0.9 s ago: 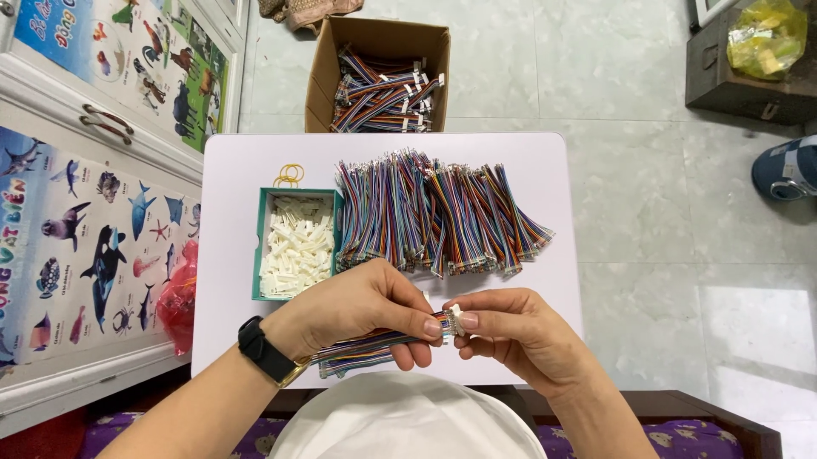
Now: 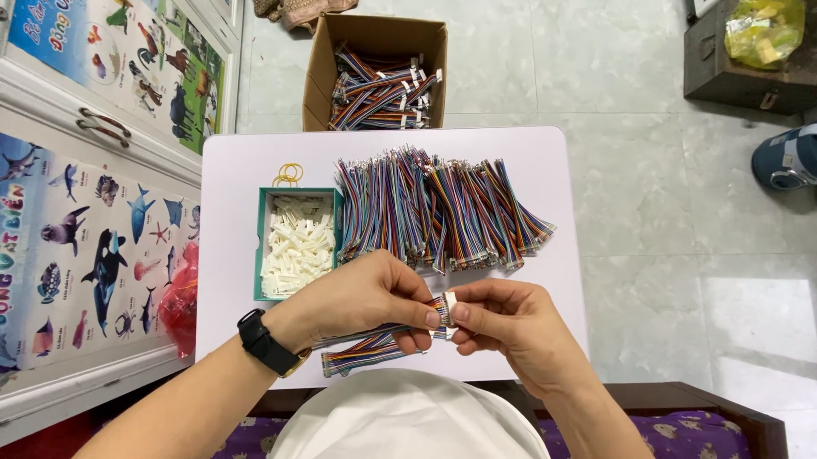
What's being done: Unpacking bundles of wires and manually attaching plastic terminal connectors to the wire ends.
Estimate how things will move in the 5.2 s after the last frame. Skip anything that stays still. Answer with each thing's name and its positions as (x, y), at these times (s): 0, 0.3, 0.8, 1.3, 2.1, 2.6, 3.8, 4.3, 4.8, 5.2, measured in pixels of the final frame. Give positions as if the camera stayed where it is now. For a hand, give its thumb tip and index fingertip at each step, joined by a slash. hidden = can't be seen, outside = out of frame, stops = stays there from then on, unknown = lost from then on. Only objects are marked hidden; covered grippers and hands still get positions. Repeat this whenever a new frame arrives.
multicolored ribbon wire: (377, 331) (382, 331) (400, 309) (406, 302) (403, 309) (399, 324) hidden hidden hidden hidden
white plastic terminal connector: (449, 307) (445, 308) (450, 298) (447, 293) (445, 306) (440, 322) hidden hidden hidden hidden
multicolored ribbon wire: hidden hidden hidden hidden hidden hidden (467, 234) (450, 214) (412, 295) (423, 325)
left hand: (436, 320)/(432, 330) (435, 322)/(428, 333) (438, 311)/(424, 325) (437, 308)/(420, 313) (427, 299)/(423, 304) (428, 314)/(422, 320) (470, 259)/(478, 275) (464, 263)/(474, 272) (427, 217)/(443, 223) (462, 271)/(471, 282)
right hand: (459, 308)/(450, 300) (452, 311)/(445, 308) (452, 305)/(447, 300) (455, 297)/(448, 292) (448, 314)/(445, 308) (448, 326)/(442, 325) (481, 285)/(460, 297) (463, 284)/(451, 296) (470, 287)/(451, 287) (477, 251)/(457, 254)

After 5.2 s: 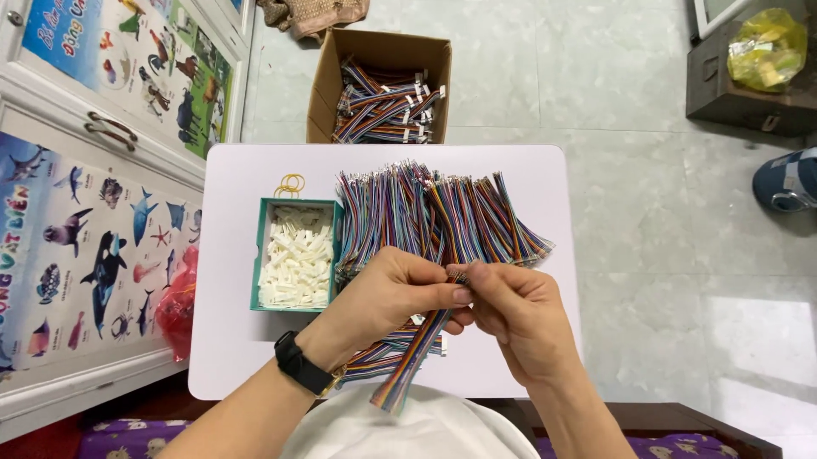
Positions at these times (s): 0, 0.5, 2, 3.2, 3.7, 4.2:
multicolored ribbon wire: (421, 342) (401, 328) (379, 348) stops
white plastic terminal connector: hidden (487, 289) (456, 334) stops
left hand: (462, 289)/(470, 300) (439, 280)/(452, 290) (437, 340)/(436, 355) stops
right hand: (477, 270)/(457, 272) (489, 288)/(481, 251) (473, 331)/(459, 324) (469, 336)/(456, 328) stops

